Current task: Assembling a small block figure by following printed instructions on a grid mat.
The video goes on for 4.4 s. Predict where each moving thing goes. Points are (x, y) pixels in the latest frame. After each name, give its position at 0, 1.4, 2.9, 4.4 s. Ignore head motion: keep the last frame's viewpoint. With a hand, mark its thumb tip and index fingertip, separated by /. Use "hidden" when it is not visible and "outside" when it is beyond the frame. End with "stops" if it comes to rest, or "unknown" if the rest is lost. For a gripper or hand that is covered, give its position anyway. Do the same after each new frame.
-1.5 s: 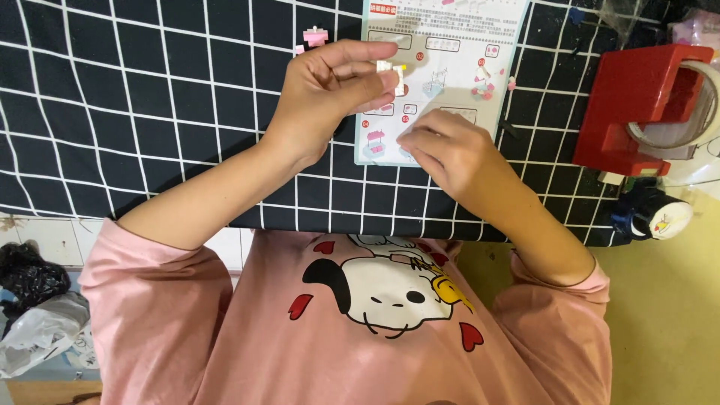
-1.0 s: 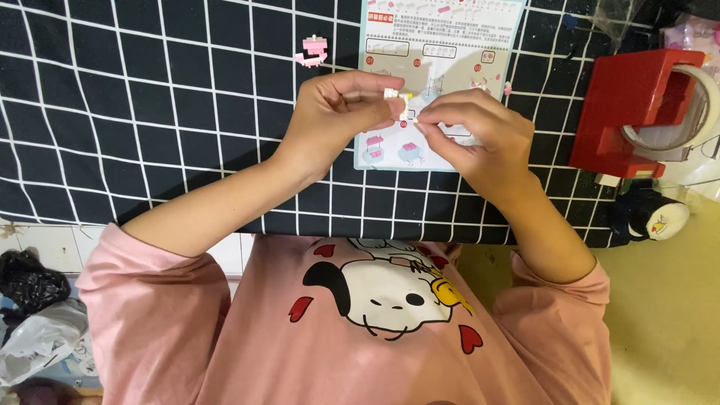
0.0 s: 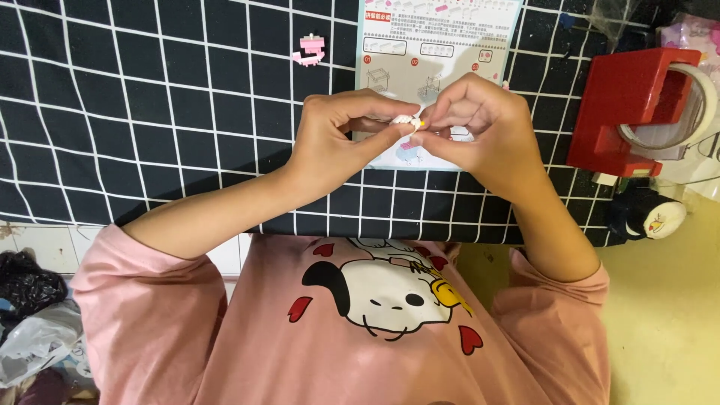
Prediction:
white and yellow block assembly: (408, 123) (407, 108) (406, 139) (398, 134)
left hand: (412, 130)/(417, 111) (405, 121)/(404, 89) (401, 150)/(413, 97) (381, 148)/(379, 129)
right hand: (409, 146)/(435, 124) (414, 125)/(426, 96) (404, 139)/(406, 125) (392, 152)/(401, 115)

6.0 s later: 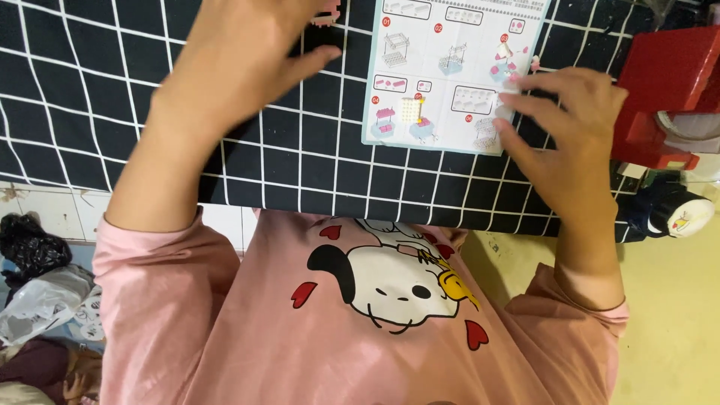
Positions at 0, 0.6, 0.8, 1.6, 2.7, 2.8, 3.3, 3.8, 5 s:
right hand: (494, 117)/(503, 99) (436, 128)/(408, 124) (427, 133)/(400, 129) (417, 121)/(410, 113) (507, 102)/(512, 94) (516, 104)/(520, 98) (527, 107)/(531, 103) (538, 108)/(534, 105) (498, 55)/(492, 46)

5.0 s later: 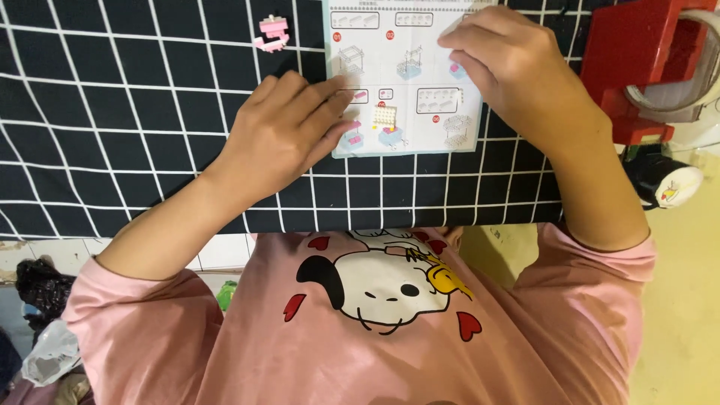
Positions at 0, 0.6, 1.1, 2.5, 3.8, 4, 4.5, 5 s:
small white block piece: hidden (413, 56) (419, 47) (405, 44) (408, 53) (409, 53) (407, 48) (405, 43)
left hand: (351, 121)/(350, 96) (410, 66)/(406, 49) (421, 63)/(423, 44) (402, 54)/(402, 50) (407, 58)/(406, 58) (413, 64)/(409, 58) (407, 46)/(404, 47) (396, 37)/(403, 35)
right hand: (453, 50)/(445, 42) (415, 71)/(414, 42) (421, 52)/(427, 40) (413, 50)/(407, 34) (403, 64)/(410, 50) (411, 56)/(413, 53) (405, 49)/(408, 45) (429, 51)/(426, 51)

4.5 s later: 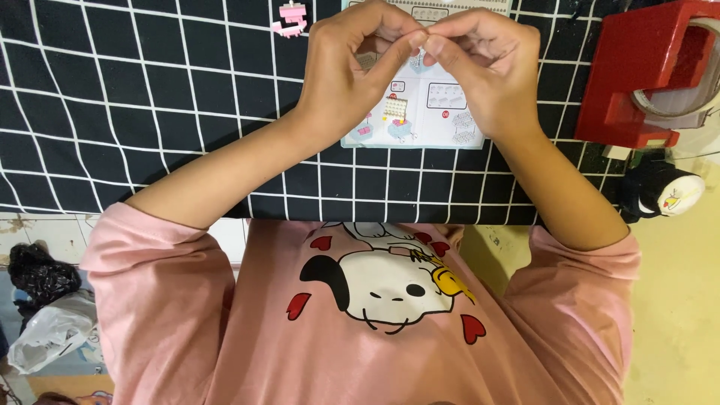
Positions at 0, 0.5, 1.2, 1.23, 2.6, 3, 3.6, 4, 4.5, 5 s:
small white block piece: (424, 40) (422, 35) (423, 76) (423, 77) hidden hidden hidden hidden hidden hidden
left hand: (425, 36)/(422, 37) (415, 26)/(421, 26) (418, 67)/(423, 67) (418, 71)/(424, 69) (385, 117)/(390, 81) (385, 116)/(392, 83) (380, 116)/(390, 81) (384, 118)/(391, 73) (387, 122)/(388, 74) (386, 122)/(391, 79)
right hand: (422, 41)/(424, 37) (445, 45)/(443, 43) (421, 88)/(425, 68) (421, 87)/(425, 71) (439, 104)/(433, 118) (432, 82)/(429, 104) (429, 81)/(425, 101) (446, 82)/(437, 95) (428, 92)/(430, 110) (427, 93)/(424, 108)

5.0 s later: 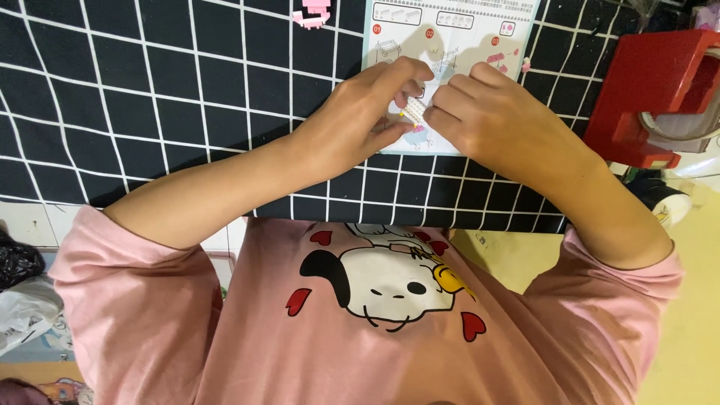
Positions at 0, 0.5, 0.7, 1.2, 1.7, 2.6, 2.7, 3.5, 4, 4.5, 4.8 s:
left hand: (409, 129)/(423, 86) (400, 122)/(424, 85) (398, 120)/(423, 86) (395, 118)/(422, 87) (397, 118)/(424, 85) (400, 116)/(421, 87) (400, 117)/(422, 87) (427, 145)/(434, 76) (418, 131)/(430, 84) (408, 128)/(430, 79) (408, 127)/(425, 77)
right hand: (451, 101)/(446, 115) (457, 101)/(449, 115) (456, 99)/(449, 114) (455, 99)/(450, 116) (455, 93)/(450, 114) (437, 103)/(449, 123) (441, 102)/(447, 120) (508, 92)/(507, 80) (490, 111)/(495, 104) (432, 110)/(430, 106) (431, 108)/(424, 111)

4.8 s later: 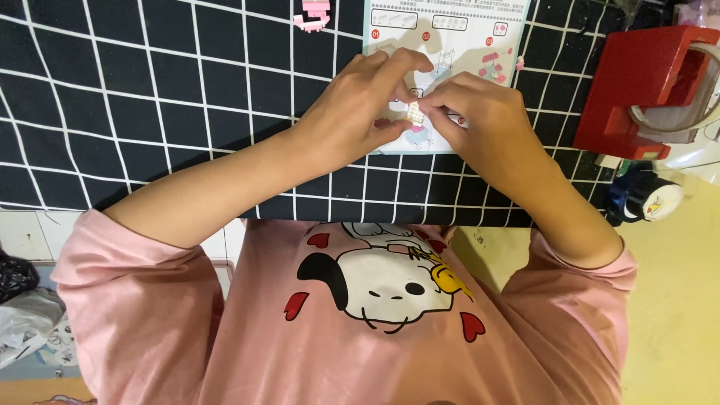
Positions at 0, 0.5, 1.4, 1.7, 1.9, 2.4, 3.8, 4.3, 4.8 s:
white and yellow block assembly: (415, 114) (417, 117) (409, 123) (410, 127) stops
tiny pink block: (520, 63) (520, 63) (520, 63) (520, 63) (520, 63) hidden (484, 79) (519, 73) (518, 73)
left hand: (407, 125)/(424, 75) (407, 129)/(424, 84) (391, 137)/(389, 108) (397, 148)/(393, 135) (407, 145)/(395, 114) (404, 140)/(403, 115) (404, 141)/(396, 117) (402, 141)/(389, 118) (402, 140)/(391, 121)
right hand: (430, 106)/(423, 109) (424, 113)/(433, 91) (406, 154)/(425, 117) (409, 139)/(414, 117) (431, 131)/(435, 101) (523, 69)/(520, 52) (499, 79)/(499, 77) (519, 77)/(520, 59) (524, 74)/(517, 65)

